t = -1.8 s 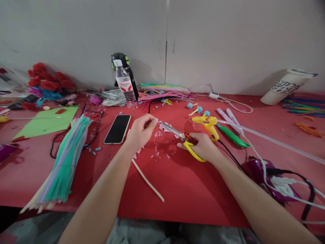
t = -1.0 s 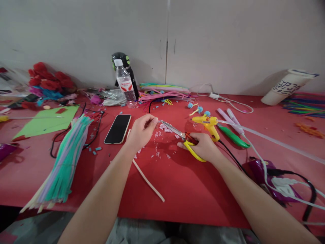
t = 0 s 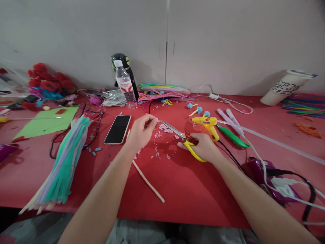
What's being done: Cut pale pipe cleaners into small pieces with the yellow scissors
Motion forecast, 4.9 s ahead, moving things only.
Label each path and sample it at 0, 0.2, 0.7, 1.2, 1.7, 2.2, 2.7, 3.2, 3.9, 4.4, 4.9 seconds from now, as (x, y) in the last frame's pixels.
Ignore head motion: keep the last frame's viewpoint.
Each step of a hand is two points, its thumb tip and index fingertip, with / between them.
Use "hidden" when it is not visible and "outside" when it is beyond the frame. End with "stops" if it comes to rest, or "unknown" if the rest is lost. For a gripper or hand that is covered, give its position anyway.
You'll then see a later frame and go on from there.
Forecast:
small pale pink pipe cleaner piece: (158, 121) (159, 121) (159, 121) (150, 133) hidden hidden hidden hidden hidden hidden hidden
small pale pink pipe cleaner piece: hidden hidden hidden hidden hidden (163, 125) (157, 120) (157, 115) (163, 119) (161, 118) (161, 116)
left hand: (158, 121)/(157, 126) (159, 121)/(157, 126) (159, 120)/(158, 126) (151, 134)/(145, 140) (166, 131)/(168, 130) (164, 125)/(164, 126) (159, 122)/(157, 121) (156, 114)/(157, 122) (162, 119)/(162, 127) (160, 119)/(161, 125) (159, 116)/(161, 124)

